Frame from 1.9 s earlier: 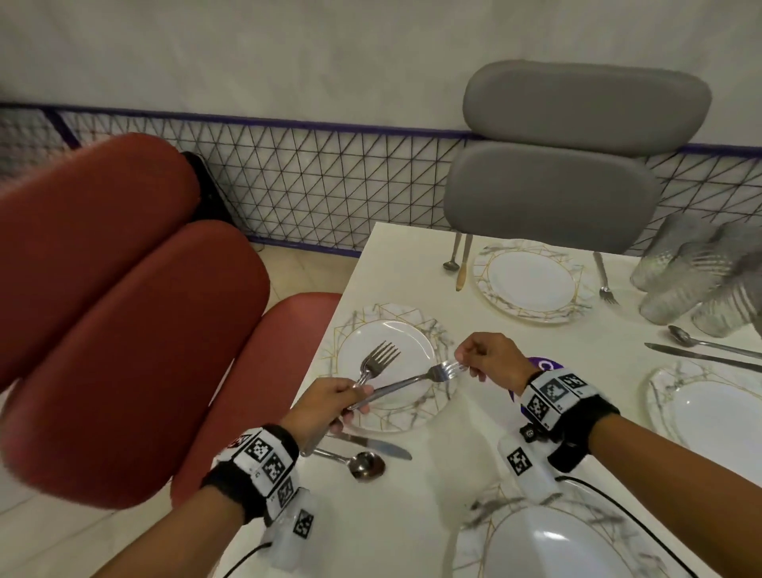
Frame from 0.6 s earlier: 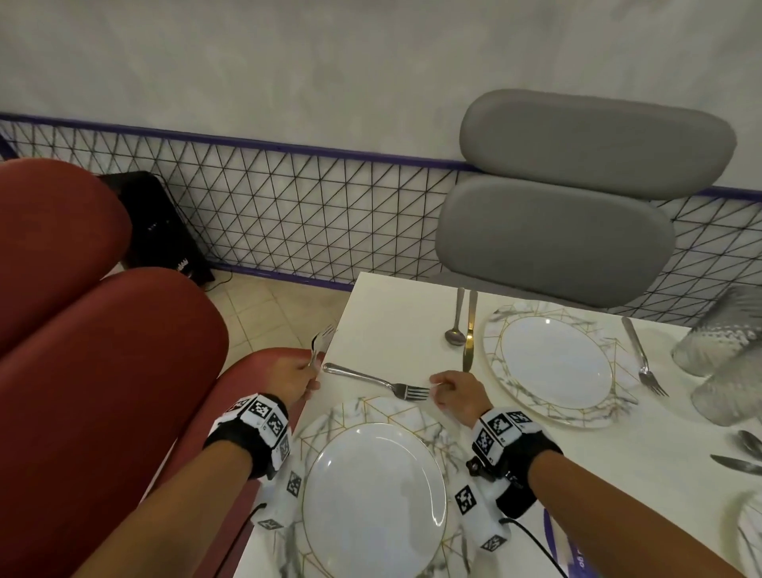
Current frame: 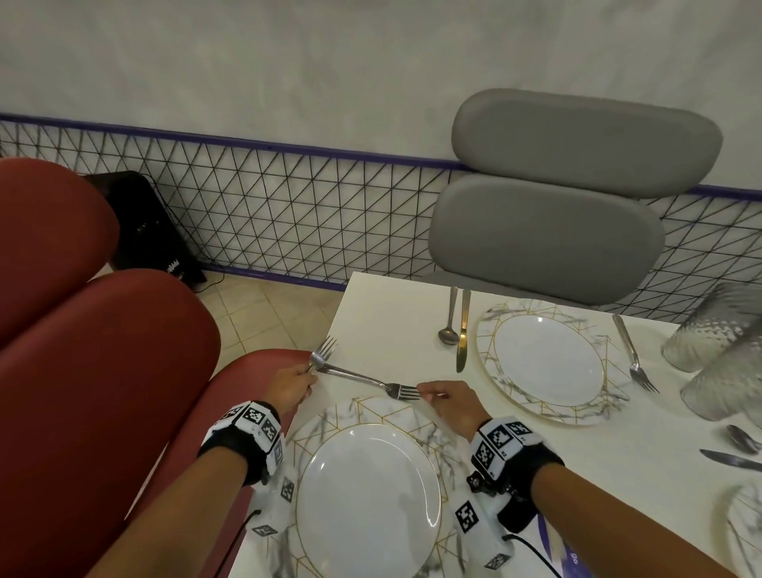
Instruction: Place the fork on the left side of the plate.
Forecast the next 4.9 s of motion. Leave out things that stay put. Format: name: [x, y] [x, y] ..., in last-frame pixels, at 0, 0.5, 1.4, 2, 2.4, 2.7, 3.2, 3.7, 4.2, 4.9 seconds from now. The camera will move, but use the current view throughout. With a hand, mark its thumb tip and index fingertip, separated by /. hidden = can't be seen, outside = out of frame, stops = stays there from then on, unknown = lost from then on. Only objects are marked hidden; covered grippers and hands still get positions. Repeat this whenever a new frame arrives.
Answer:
silver fork: [316, 360] [315, 362] [348, 400] outside outside outside outside outside outside outside
silver fork: [316, 360] [315, 362] [348, 390] outside outside outside outside outside outside outside
left hand: [312, 377]/[319, 381] [310, 379]/[320, 377] [340, 409]/[344, 409] outside outside outside outside outside outside outside
right hand: [427, 392]/[418, 387] [426, 393]/[415, 385] [494, 495]/[479, 469] outside outside outside outside outside outside outside

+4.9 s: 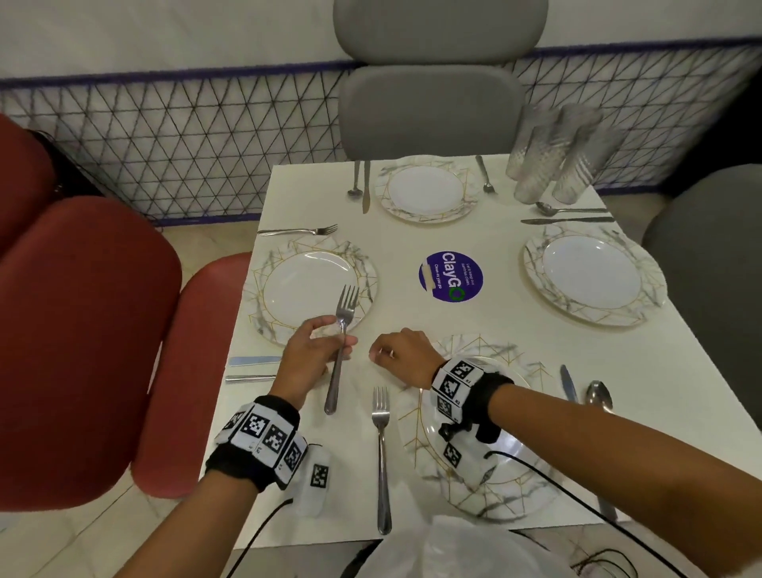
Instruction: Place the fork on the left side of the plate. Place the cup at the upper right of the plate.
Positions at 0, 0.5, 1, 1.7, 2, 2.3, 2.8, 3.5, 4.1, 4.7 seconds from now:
silver fork: [339, 346] [416, 282] [605, 279] [657, 324] stops
left hand: [343, 332]/[338, 318] [410, 280]/[385, 260] [539, 271]/[540, 267] [598, 335]/[603, 334] [595, 341]/[599, 338] [589, 339]/[586, 329] [582, 337]/[600, 333] [566, 310]/[574, 312] [529, 198]/[522, 168] [524, 182]/[531, 162]
right hand: [371, 350]/[372, 353] [434, 320]/[431, 332] [615, 305]/[611, 303] [673, 319]/[671, 314] [686, 331]/[683, 330] [702, 334]/[691, 333] [683, 328]/[689, 336] [704, 317]/[702, 335] [641, 187]/[625, 156] [609, 168]/[596, 153]

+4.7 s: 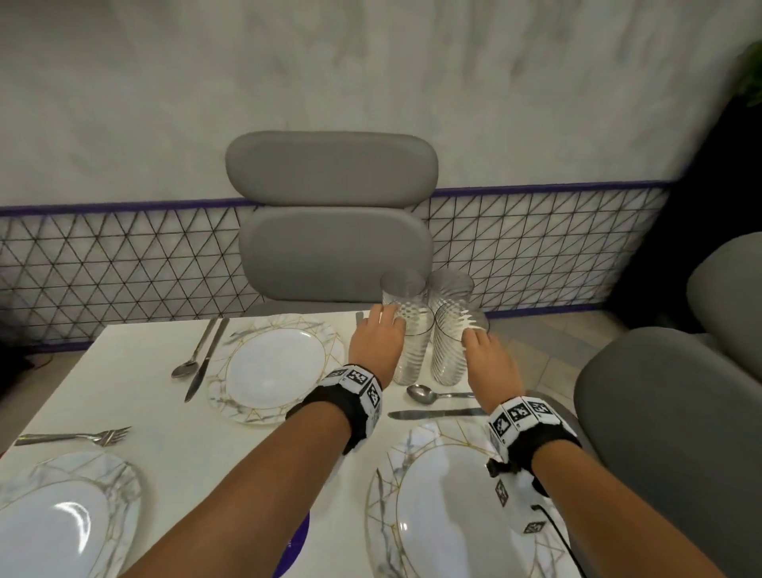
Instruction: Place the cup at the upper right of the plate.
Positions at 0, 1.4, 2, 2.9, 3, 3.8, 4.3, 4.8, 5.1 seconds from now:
clear ribbed cup: [411, 346] outside stops
clear ribbed cup: [454, 343] [156, 480] [164, 467] stops
clear ribbed cup: [402, 294] [402, 294] [402, 294] [402, 294] [403, 297] [313, 478] outside stops
clear ribbed cup: [449, 293] [449, 293] [449, 293] [449, 293] [449, 307] [349, 372] [322, 434] stops
left hand: [380, 373]/[389, 347] outside outside [405, 323]/[422, 279] [400, 324]/[413, 286] [294, 457]/[303, 454] outside outside outside
right hand: [479, 361]/[463, 340] [175, 495]/[171, 486] [228, 462]/[203, 423] [454, 327]/[451, 282] [462, 323]/[454, 292] [373, 384]/[368, 378] [348, 440]/[325, 411] outside/[393, 494] outside/[379, 545]

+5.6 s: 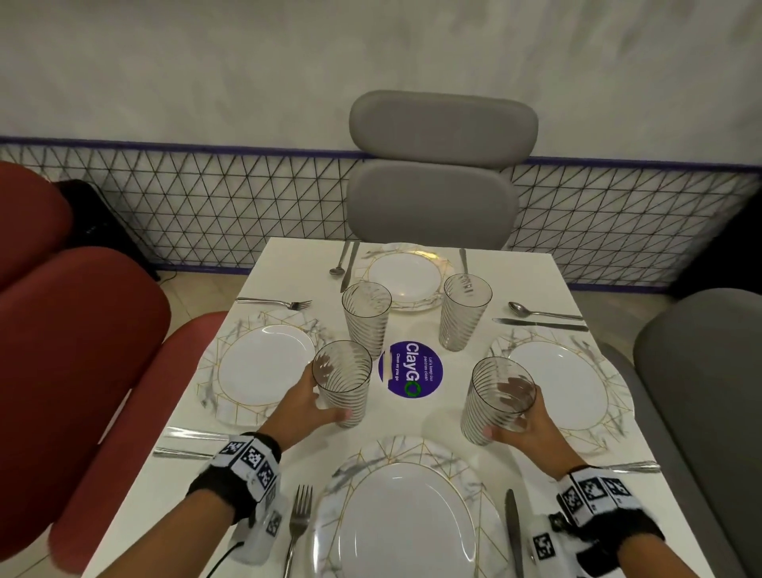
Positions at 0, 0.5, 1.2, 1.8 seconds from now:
clear ribbed cup: [367, 317] [367, 317] [367, 317] [371, 295]
left hand: [362, 413]/[333, 357] [362, 412]/[337, 360] [352, 326]/[333, 267] [376, 307]/[353, 246]
right hand: [484, 436]/[504, 383] [480, 433]/[497, 376] [489, 341]/[504, 284] [467, 315]/[485, 284]

